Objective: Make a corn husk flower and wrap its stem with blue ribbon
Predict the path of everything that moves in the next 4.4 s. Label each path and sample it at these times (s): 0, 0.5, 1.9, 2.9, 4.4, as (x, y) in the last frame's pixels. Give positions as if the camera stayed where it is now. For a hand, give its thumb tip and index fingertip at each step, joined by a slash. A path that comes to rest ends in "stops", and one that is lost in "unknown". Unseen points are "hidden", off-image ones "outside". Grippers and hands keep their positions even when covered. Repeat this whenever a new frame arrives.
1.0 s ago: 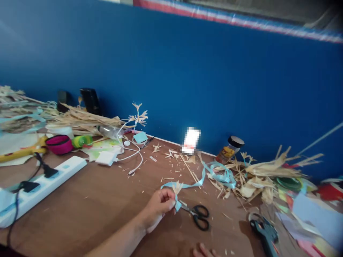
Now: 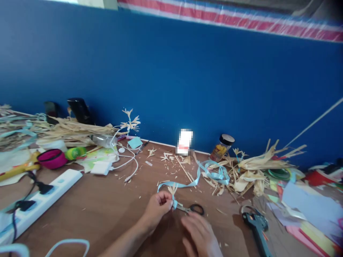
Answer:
corn husk flower on wire stem: (173, 191) (170, 165) (176, 172) stops
light blue ribbon: (182, 186) (192, 181) (192, 181) (193, 180) (191, 182)
left hand: (175, 200)/(171, 202) (174, 172)/(172, 172) (177, 182)/(175, 181) (177, 179)/(178, 176) (175, 179)/(177, 178)
right hand: (186, 238)/(180, 222) (176, 178)/(173, 171) (176, 180)/(177, 182) (177, 179)/(177, 181) (175, 180)/(174, 184)

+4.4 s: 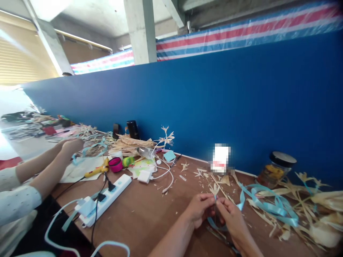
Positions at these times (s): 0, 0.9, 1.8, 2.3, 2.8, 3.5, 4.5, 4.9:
corn husk flower on wire stem: (215, 191) (213, 194) (210, 191) (210, 190) (208, 188) (212, 192) (216, 195) (217, 196)
light blue ribbon: (236, 206) (232, 200) (225, 199) (225, 198) (218, 203) (236, 206) (231, 203) (231, 204)
left hand: (215, 199)/(217, 198) (218, 201)/(216, 204) (216, 199)/(216, 200) (215, 199)/(214, 200) (211, 195)/(210, 195) (216, 201)/(214, 200) (219, 206)/(219, 206) (220, 208)/(220, 210)
right hand: (215, 200)/(214, 205) (216, 205)/(217, 207) (221, 203)/(220, 205) (218, 203)/(216, 204) (221, 206)/(217, 196) (221, 203)/(216, 202) (220, 207)/(218, 210) (220, 208)/(219, 211)

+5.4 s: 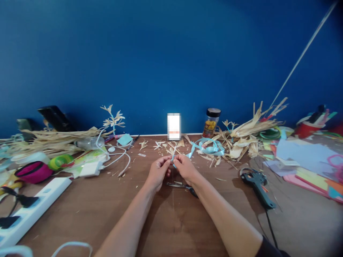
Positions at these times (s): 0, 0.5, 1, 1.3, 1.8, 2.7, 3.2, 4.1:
left hand: (172, 160)/(172, 157) (171, 161)/(171, 162) (171, 161)/(170, 162) (171, 162)/(171, 159) (173, 163)/(172, 159) (172, 163)/(174, 162) (171, 159)/(169, 155) (174, 163)/(173, 166)

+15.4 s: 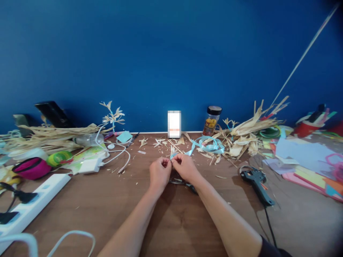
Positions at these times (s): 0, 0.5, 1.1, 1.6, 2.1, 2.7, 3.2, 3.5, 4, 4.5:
left hand: (170, 162)/(172, 164) (171, 163)/(174, 166) (171, 157)/(170, 158) (175, 159)/(173, 158) (174, 161)/(173, 161) (174, 161)/(173, 164) (173, 160)/(172, 162) (171, 161)/(172, 162) (174, 162)/(176, 161) (174, 159)/(174, 156)
right hand: (173, 161)/(172, 163) (173, 157)/(172, 162) (176, 154)/(177, 158) (175, 156)/(175, 160) (175, 156)/(174, 160) (175, 157)/(174, 161) (174, 159)/(174, 161) stops

